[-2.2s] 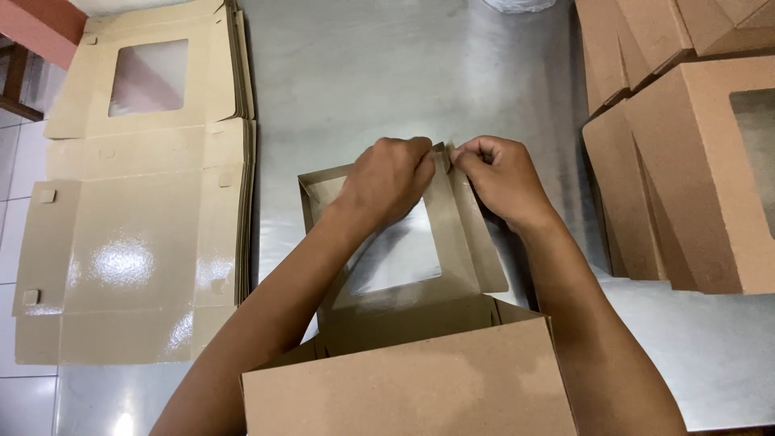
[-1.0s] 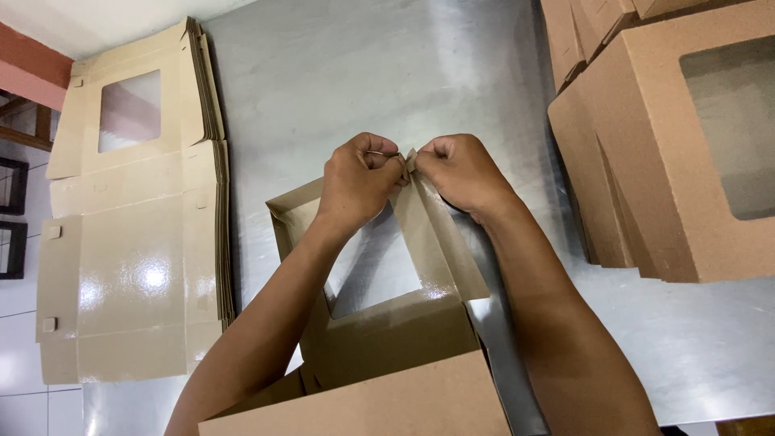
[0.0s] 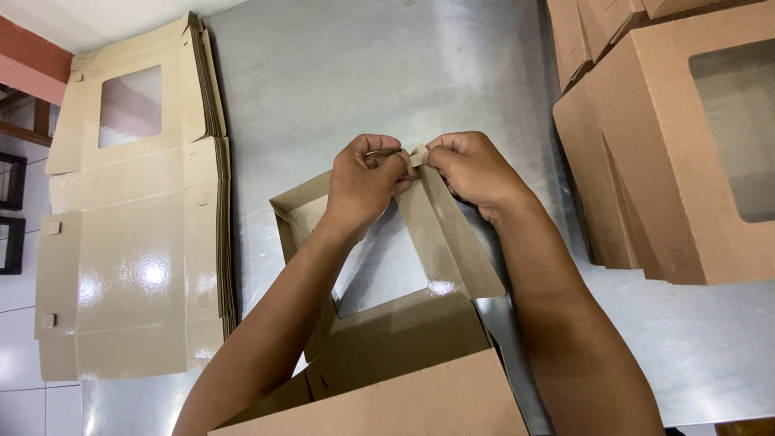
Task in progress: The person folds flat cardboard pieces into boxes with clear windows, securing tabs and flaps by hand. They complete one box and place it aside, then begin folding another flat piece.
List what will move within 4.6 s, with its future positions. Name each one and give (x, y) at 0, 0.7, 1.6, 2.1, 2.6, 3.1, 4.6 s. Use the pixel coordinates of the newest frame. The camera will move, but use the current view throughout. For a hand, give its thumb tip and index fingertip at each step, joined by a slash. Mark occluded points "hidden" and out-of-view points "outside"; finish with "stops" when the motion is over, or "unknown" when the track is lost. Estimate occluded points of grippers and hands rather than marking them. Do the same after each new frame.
brown cardboard box with clear window: (390, 333) (396, 336) (397, 338) (397, 333) (413, 330) (395, 345) (350, 358)
left hand: (404, 161)/(400, 148) (408, 166)/(401, 152) (409, 172)/(404, 154) (350, 181)/(343, 153) (287, 240)/(275, 222) (274, 249)/(269, 214) (252, 249)/(267, 233)
right hand: (429, 159)/(419, 167) (425, 162)/(422, 171) (416, 164)/(417, 168) (410, 154)/(416, 168) (413, 169)/(427, 181) (301, 196)/(314, 177) (270, 238)/(284, 242)

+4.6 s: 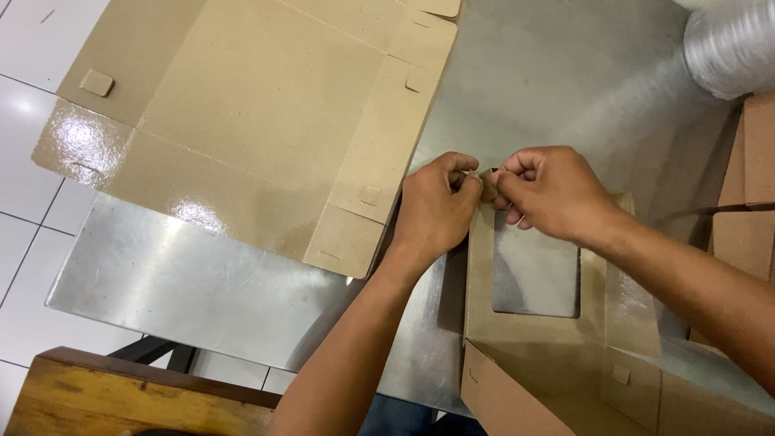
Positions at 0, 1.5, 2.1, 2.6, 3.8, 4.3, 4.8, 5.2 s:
brown cardboard box with clear window: (557, 339) (566, 327) (547, 325) (547, 326) (547, 327) (544, 326) (545, 317) (547, 316)
left hand: (471, 177)/(476, 168) (481, 177)/(481, 169) (485, 182)/(486, 172) (484, 178)/(485, 168) (486, 178)/(487, 171) (487, 173)/(487, 166) (497, 148)/(496, 141) (498, 145)/(496, 139)
right hand: (497, 179)/(495, 189) (515, 173)/(511, 187) (510, 186)/(502, 193) (507, 181)/(501, 189) (513, 183)/(507, 189) (510, 183)/(504, 191) (525, 159)/(517, 166) (527, 156)/(515, 161)

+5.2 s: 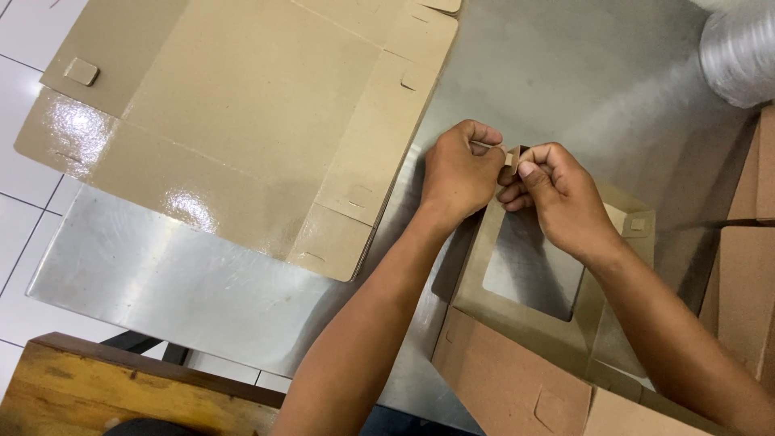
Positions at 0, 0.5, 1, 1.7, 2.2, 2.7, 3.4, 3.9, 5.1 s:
brown cardboard box with clear window: (539, 329) (540, 327) (545, 327) (545, 336) (528, 333) (520, 325) (525, 332) (525, 331) (698, 258)
left hand: (497, 149)/(495, 143) (506, 144)/(510, 140) (506, 139)/(512, 138) (522, 159)/(517, 141) (505, 157)/(493, 156) (500, 161)/(485, 158) (491, 159)/(474, 160) (488, 157)/(476, 158) (651, 144)/(640, 130)
right hand: (526, 162)/(514, 166) (515, 165)/(520, 148) (515, 166)/(516, 151) (515, 167)/(515, 166) (516, 179)/(510, 168) (615, 191)/(590, 170) (656, 229)/(641, 253) (645, 221)/(639, 245) outside

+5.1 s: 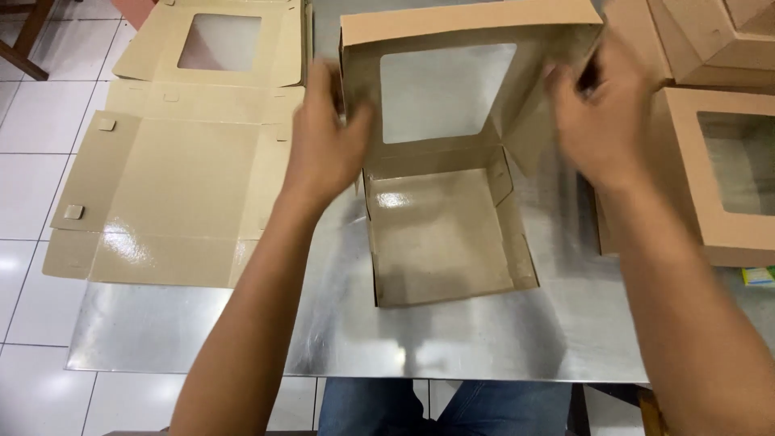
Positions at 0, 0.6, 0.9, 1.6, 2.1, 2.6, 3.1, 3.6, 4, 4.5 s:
brown cardboard box with clear window: (451, 157) (452, 171) (456, 181) (443, 169) (442, 89) (445, 86) (448, 86) (443, 88) (446, 103) (440, 169)
left hand: (356, 104)/(344, 99) (360, 168)/(373, 156) (370, 160)/(367, 123) (379, 203)/(369, 201) (368, 150)/(363, 128) (376, 152)/(375, 138) (382, 156)/(381, 148) (387, 155)/(376, 125) (396, 173)/(396, 146) (392, 216)/(369, 185)
right hand: (558, 61)/(573, 85) (517, 153)/(509, 165) (504, 163)/(505, 118) (511, 232)/(533, 182) (475, 147)/(504, 101) (399, 142)/(378, 102) (396, 146)/(384, 115) (429, 134)/(426, 105) (500, 132)/(516, 105) (514, 217)/(524, 193)

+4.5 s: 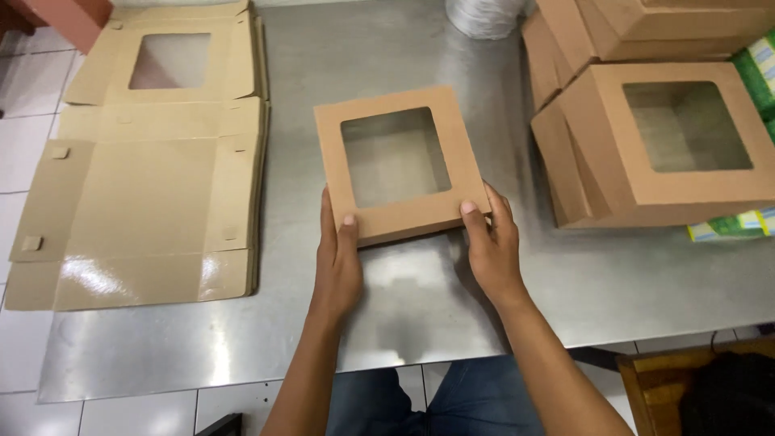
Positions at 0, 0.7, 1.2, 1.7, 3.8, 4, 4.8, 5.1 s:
brown cardboard box with clear window: (400, 165) (732, 127) (717, 118) (634, 111) stops
flat cardboard box blank with window: (151, 148) (151, 148) (151, 148) (151, 148) outside (13, 167) (404, 164) (401, 160)
left hand: (347, 211)/(326, 185) (701, 216)/(631, 146) (662, 229)/(615, 167) (291, 231)/(249, 197) outside unknown

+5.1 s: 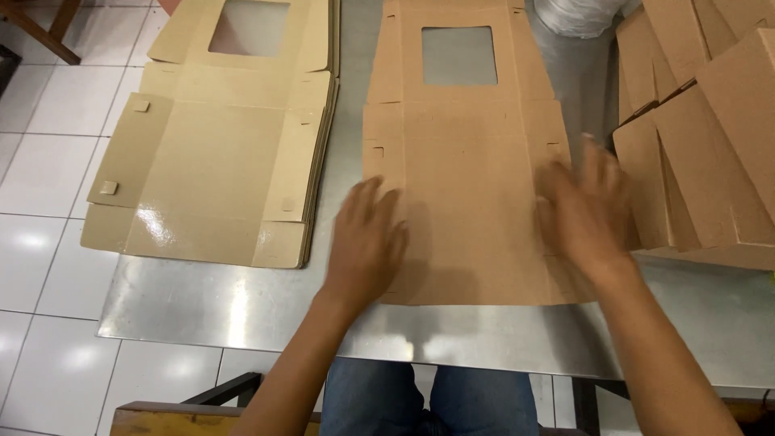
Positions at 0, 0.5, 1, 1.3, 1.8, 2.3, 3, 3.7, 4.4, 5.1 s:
flat cardboard box blank with window: (464, 151) (452, 133) (458, 130) (464, 138) (459, 142) stops
left hand: (395, 221)/(393, 190) (436, 156)/(409, 121) (425, 151)/(411, 131) (431, 242)/(433, 212) (423, 290)/(420, 258) (403, 247)/(405, 249) (398, 220)/(392, 215) (413, 243)/(423, 233) (404, 236)/(421, 230) (403, 238)/(421, 229)
right hand: (537, 202)/(540, 184) (461, 134)/(485, 100) (473, 226)/(484, 176) (495, 279)/(494, 226) (502, 304)/(491, 256) (540, 250)/(523, 241) (533, 227)/(556, 231) (533, 246)/(520, 233) (412, 283)/(403, 257) (484, 280)/(473, 253)

